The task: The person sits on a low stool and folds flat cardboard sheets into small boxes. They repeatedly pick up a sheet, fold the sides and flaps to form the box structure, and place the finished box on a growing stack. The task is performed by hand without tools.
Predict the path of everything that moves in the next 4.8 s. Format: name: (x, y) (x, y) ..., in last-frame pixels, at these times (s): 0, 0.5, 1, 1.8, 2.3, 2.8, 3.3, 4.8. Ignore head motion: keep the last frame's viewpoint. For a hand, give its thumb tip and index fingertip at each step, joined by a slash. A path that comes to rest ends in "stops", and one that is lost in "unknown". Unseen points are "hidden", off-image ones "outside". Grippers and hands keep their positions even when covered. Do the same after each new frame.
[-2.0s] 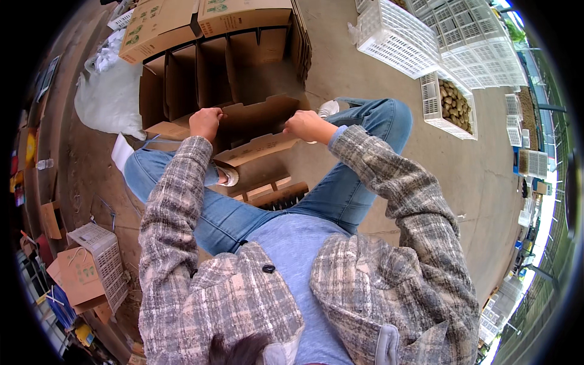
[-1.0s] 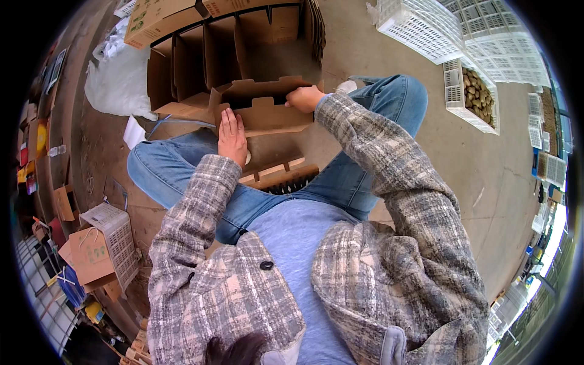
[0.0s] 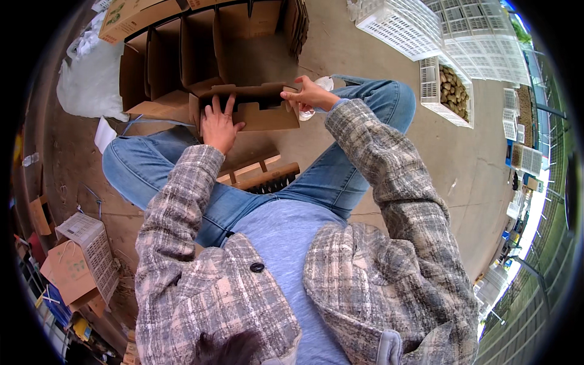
brown cardboard box with green print: (248, 108) (251, 106) (248, 108) (249, 111) (247, 114) (248, 116) (255, 117) (253, 120)
left hand: (241, 122)/(234, 94) (244, 124)/(232, 91) (243, 129)/(227, 115) (208, 99)/(200, 88) (221, 113)/(199, 99) (222, 114)/(201, 95) (228, 99)/(227, 98) (224, 124)/(225, 103)
right hand: (280, 98)/(298, 85) (276, 106)/(301, 89) (276, 112)/(297, 91) (281, 107)/(302, 100) (274, 113)/(299, 99) (274, 112)/(299, 94) (275, 90)/(280, 93) (275, 116)/(277, 94)

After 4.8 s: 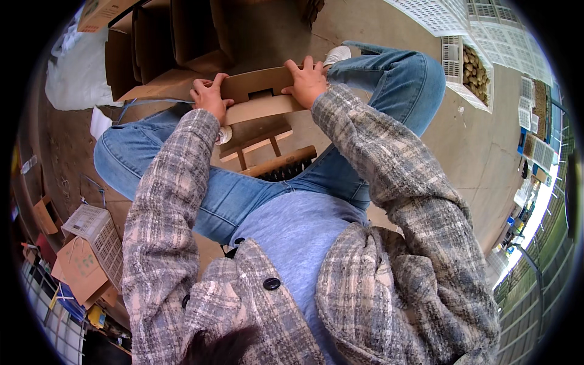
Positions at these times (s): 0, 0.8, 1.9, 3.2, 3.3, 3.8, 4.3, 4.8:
brown cardboard box with green print: (259, 95) (263, 84) (287, 25) (238, 14) stops
brown cardboard box with green print: hidden hidden hidden outside outside outside (465, 58) (380, 109)
left hand: (227, 102)/(226, 79) (243, 111)/(245, 57) (244, 73)/(240, 72) (249, 74)/(252, 77) (251, 76)/(255, 79) (248, 71)/(248, 65) (352, 156)/(297, 68) (311, 206)/(305, 144)
right hand: (285, 91)/(286, 66) (295, 45)/(304, 41) (316, 39)/(340, 27) outside outside (490, 3)/outside (549, 148)/(537, 121) (464, 104)/(448, 98)

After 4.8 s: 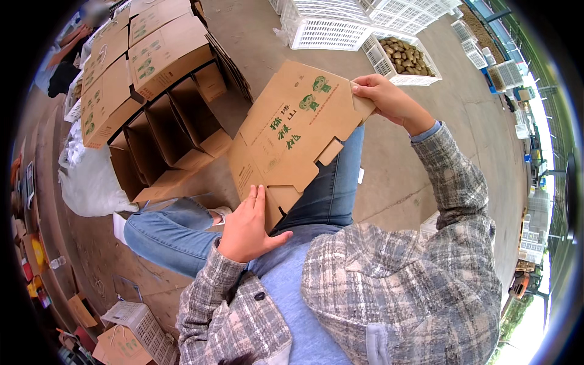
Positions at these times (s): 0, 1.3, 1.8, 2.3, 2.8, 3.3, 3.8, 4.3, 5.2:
brown cardboard box with green print: (292, 135) (232, 166) (232, 163) (231, 162) (236, 162) (235, 158) (236, 161) (237, 161) (233, 165)
left hand: (285, 229)/(259, 185) (183, 179)/(180, 181) (218, 187)/(207, 186) (240, 184)/(229, 180) (231, 169)/(223, 177) (233, 164)/(225, 158) (238, 169)/(231, 156) (246, 179)/(234, 160) (213, 188)/(196, 172)
right hand: (351, 86)/(343, 92) (248, 128)/(244, 125) (250, 124)/(248, 123) (248, 126)/(248, 127) (260, 122)/(257, 119) (258, 136)/(257, 126) (258, 149)/(265, 127) (260, 152)/(266, 127) (257, 154)/(263, 127)

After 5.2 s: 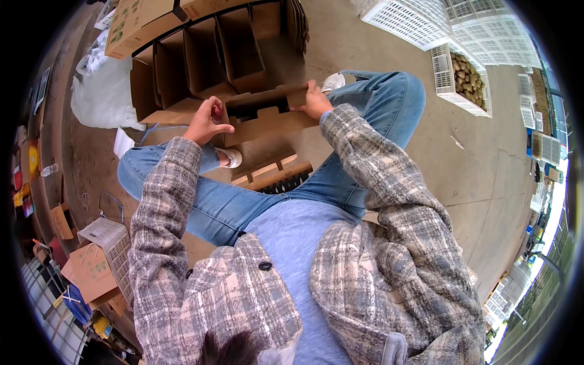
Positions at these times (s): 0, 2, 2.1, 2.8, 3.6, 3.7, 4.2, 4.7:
brown cardboard box with green print: (263, 114) (268, 130) (268, 131) (267, 125) (241, 79) (247, 56) (340, 53) (309, 68)
left hand: (233, 131)/(220, 109) (249, 138)/(238, 118) (249, 139)/(238, 119) (250, 146)/(239, 107) (179, 119)/(176, 84) (170, 105)/(183, 88) (266, 99)/(266, 91) (268, 99)/(268, 94)
right hand: (291, 110)/(307, 86) (292, 126)/(299, 104) (292, 127)/(299, 106) (287, 118)/(295, 100) (362, 30)/(362, 27) (369, 48)/(363, 37) (362, 108)/(361, 89) (306, 137)/(305, 118)

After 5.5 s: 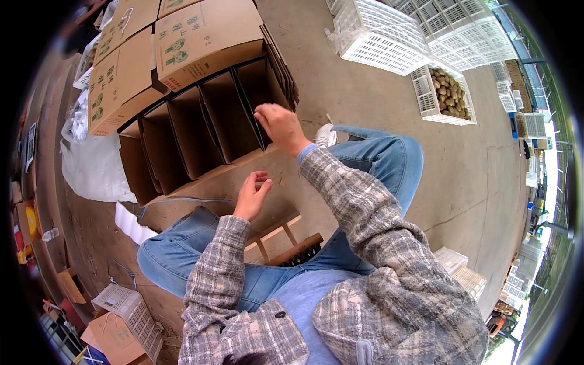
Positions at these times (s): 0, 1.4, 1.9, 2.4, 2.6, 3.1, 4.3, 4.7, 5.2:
brown cardboard box with green print: (265, 96) (271, 109) stops
brown cardboard box with green print: hidden (402, 21) (378, 116) (389, 246) (364, 253) (334, 263) (278, 202) (257, 185) (260, 180)
left hand: (269, 180)/(267, 174) (254, 165)/(253, 156) (325, 252)/(255, 190) (323, 318)/(269, 269) (300, 321)/(250, 279) (253, 306)/(271, 280) (269, 246)/(266, 229) (238, 210)/(239, 204) (239, 193)/(243, 177)
right hand: (258, 114)/(263, 110) (464, 57)/(457, 47) (482, 147)/(471, 125) (477, 217)/(464, 212) (452, 216)/(451, 221) (403, 230)/(414, 223) (297, 147)/(297, 150) (293, 151)/(294, 153) (296, 140)/(296, 137)

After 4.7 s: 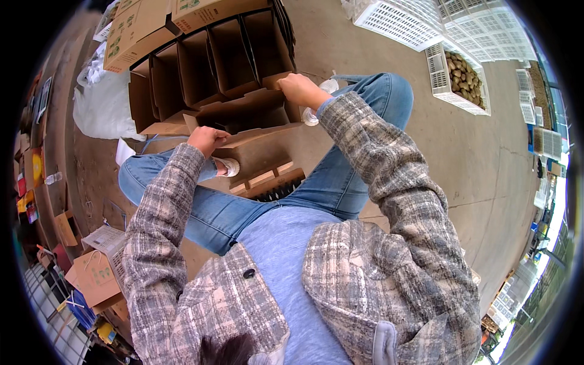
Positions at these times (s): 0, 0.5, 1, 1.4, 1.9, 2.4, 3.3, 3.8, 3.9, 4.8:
brown cardboard box with green print: (246, 118) (250, 115) (246, 114) (245, 116) (245, 119) (245, 120) (248, 124) (248, 124) (246, 127) (255, 140)
left hand: (225, 141)/(228, 136) (230, 127)/(236, 112) (253, 135)/(256, 112) (255, 135)/(259, 113) (257, 138)/(261, 119) (251, 138)/(251, 117) (224, 130)/(207, 112) (223, 129)/(207, 115) (215, 124)/(211, 113) (231, 154)/(225, 131)
right hand: (285, 90)/(287, 92) (289, 81)/(290, 78) (283, 81)/(284, 89) (263, 112)/(280, 86) (269, 114)/(293, 92) (273, 115)/(292, 93) (274, 116)/(288, 96) (273, 118)/(287, 97) (268, 115)/(280, 99) (282, 138)/(279, 110)

